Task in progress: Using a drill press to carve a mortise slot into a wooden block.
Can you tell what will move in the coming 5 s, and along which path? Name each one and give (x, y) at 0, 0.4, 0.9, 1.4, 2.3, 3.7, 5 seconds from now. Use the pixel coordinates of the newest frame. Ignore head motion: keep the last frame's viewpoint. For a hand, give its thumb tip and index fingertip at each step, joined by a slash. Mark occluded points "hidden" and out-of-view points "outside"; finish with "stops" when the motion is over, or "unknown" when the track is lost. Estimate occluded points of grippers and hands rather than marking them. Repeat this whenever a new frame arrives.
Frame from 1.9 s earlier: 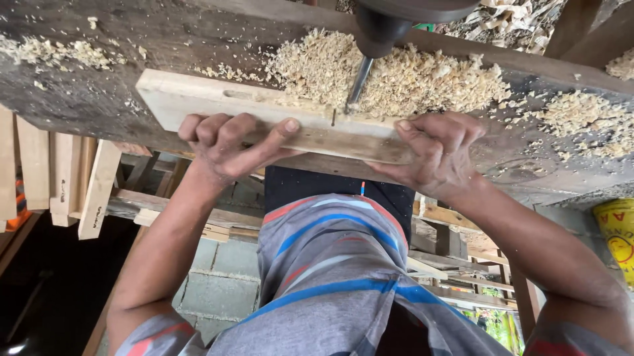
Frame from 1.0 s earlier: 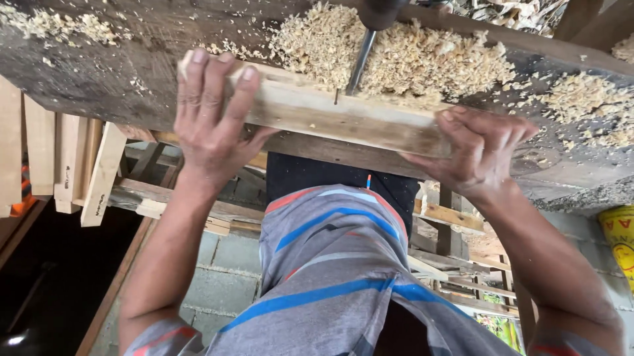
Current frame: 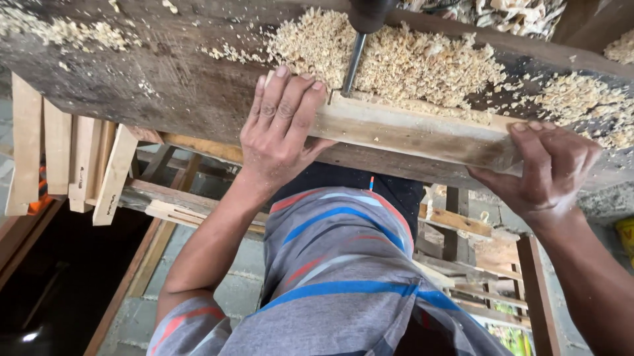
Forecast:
wooden block with a long mortise slot: (398, 129) (334, 113) (299, 102) (269, 89) (265, 90) (327, 110) (270, 97)
left hand: (339, 144)/(318, 87) (293, 119)/(250, 71) (255, 117)/(218, 62) (232, 108)/(184, 49) (206, 75)/(206, 69) (281, 90)/(277, 85) (215, 73)/(213, 70)
right hand: (465, 160)/(520, 130) (417, 156)/(454, 110) (383, 153)/(416, 104) (356, 143)/(378, 97) (354, 132)/(376, 95) (404, 151)/(431, 115) (375, 118)/(375, 123)

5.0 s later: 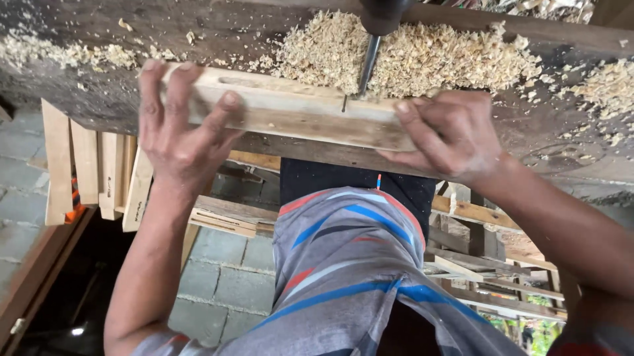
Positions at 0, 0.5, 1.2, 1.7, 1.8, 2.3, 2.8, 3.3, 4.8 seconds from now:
wooden block with a long mortise slot: (285, 109) (339, 126) (434, 152) (337, 225) (288, 255) hidden hidden outside (64, 270)
left hand: (227, 87)/(224, 89) (304, 105)/(286, 105) (375, 143)/(379, 125) (306, 223)/(306, 203) (264, 249)/(256, 226) (56, 248)/(2, 222) outside outside (68, 246)/(93, 201)
right hand: (399, 123)/(398, 127) (428, 147)/(472, 116) (503, 159)/(556, 126) (412, 232)/(439, 196) (378, 258)/(396, 203) outside outside (95, 168)/outside (309, 228)/(295, 206)

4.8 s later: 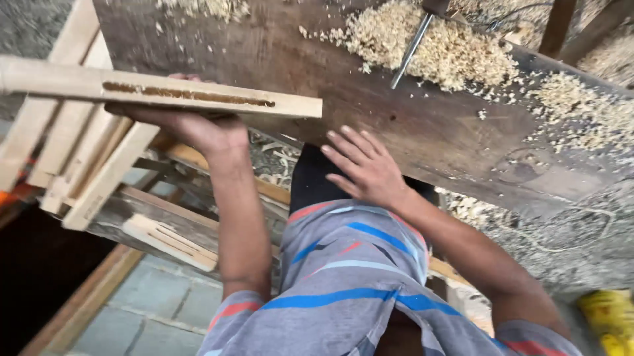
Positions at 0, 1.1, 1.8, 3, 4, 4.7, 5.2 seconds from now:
wooden block with a long mortise slot: (163, 89) (171, 300) (173, 257) stops
left hand: (124, 113)/(164, 84) (173, 269)/(160, 278) (217, 224)/(209, 211) unknown
right hand: (327, 178)/(324, 148) (361, 181)/(340, 183) (366, 184)/(379, 165) (477, 107)/(532, 54) (466, 166)/(500, 127) (507, 149)/(516, 108) (408, 258)/(417, 240)

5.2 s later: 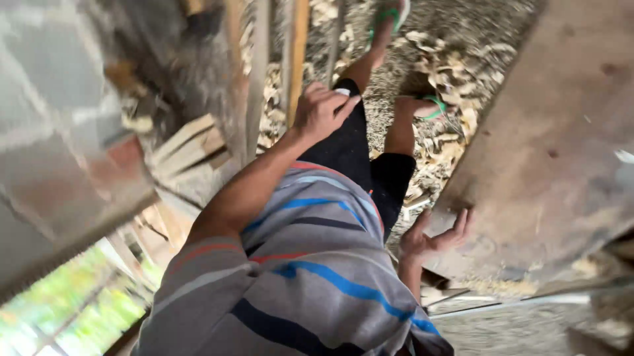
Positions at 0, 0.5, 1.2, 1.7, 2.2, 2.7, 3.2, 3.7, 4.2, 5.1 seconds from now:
plain pale wooden block: hidden hidden (174, 81) (549, 74) (620, 85) (604, 96) (632, 79) (565, 163) (601, 146) outside
left hand: (359, 100)/(345, 110) (190, 117)/(146, 115) (131, 58)/(129, 80) outside outside outside outside (532, 120)/(612, 170) (589, 104)/outside outside
right hand: (427, 207)/(466, 210) (418, 192)/(449, 187) (436, 170)/(464, 157) (466, 187)/(555, 176) (556, 168)/(595, 198) (524, 163)/(600, 193) (426, 123)/(444, 113) (454, 171)/(482, 176) (523, 173)/(601, 223) (626, 175)/outside

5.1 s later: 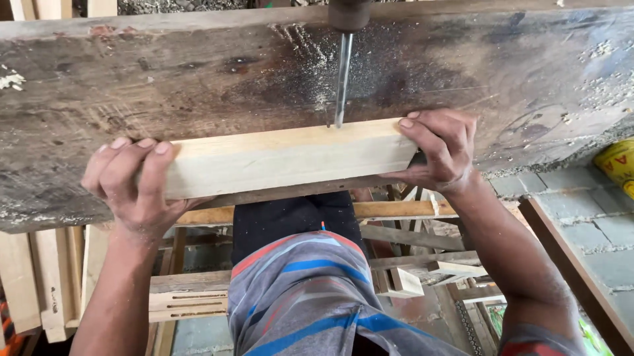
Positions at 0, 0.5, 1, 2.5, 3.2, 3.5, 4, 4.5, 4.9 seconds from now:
plain pale wooden block: (272, 161) (257, 154) (256, 153) (261, 153) (261, 143) (259, 139) (271, 165) (275, 157) (275, 152)
left hand: (214, 191)/(165, 149) (277, 188)/(228, 150) (270, 180)/(237, 133) (271, 183)/(236, 130) (271, 174)/(236, 116) (274, 171)/(234, 109) (280, 197)/(247, 140) (285, 186)/(250, 134) (286, 182)/(251, 131)
right hand: (376, 174)/(404, 125) (368, 172)/(401, 120) (373, 168)/(397, 121) (377, 167)/(398, 115) (384, 166)/(406, 105) (390, 161)/(405, 98) (375, 183)/(396, 131) (383, 174)/(403, 119) (382, 171)/(403, 115)

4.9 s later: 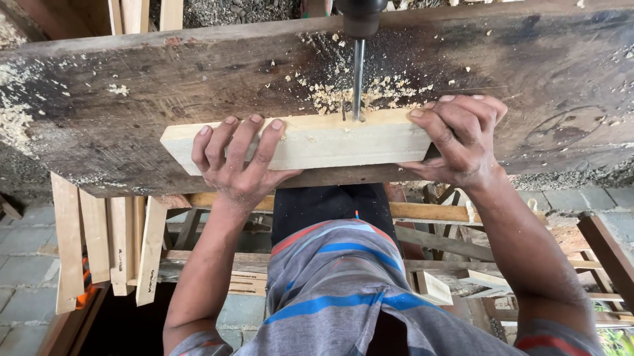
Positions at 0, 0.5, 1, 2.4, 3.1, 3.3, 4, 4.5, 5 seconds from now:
plain pale wooden block: (297, 141) (299, 135) (299, 134) (283, 147) (286, 136) (286, 137) (294, 134) (300, 133) (303, 150)
left hand: (306, 167)/(279, 123) (308, 162)/(276, 119) (307, 161)/(273, 119) (319, 166)/(285, 123) (316, 154)/(277, 113) (308, 162)/(277, 114) (313, 160)/(273, 113) (315, 160)/(278, 112) (321, 175)/(293, 132)
right hand: (390, 163)/(411, 114) (398, 156)/(413, 106) (393, 160)/(412, 107) (366, 168)/(389, 118) (365, 160)/(387, 104) (372, 162)/(395, 95) (377, 163)/(389, 97) (375, 154)/(396, 93) (378, 175)/(401, 119)

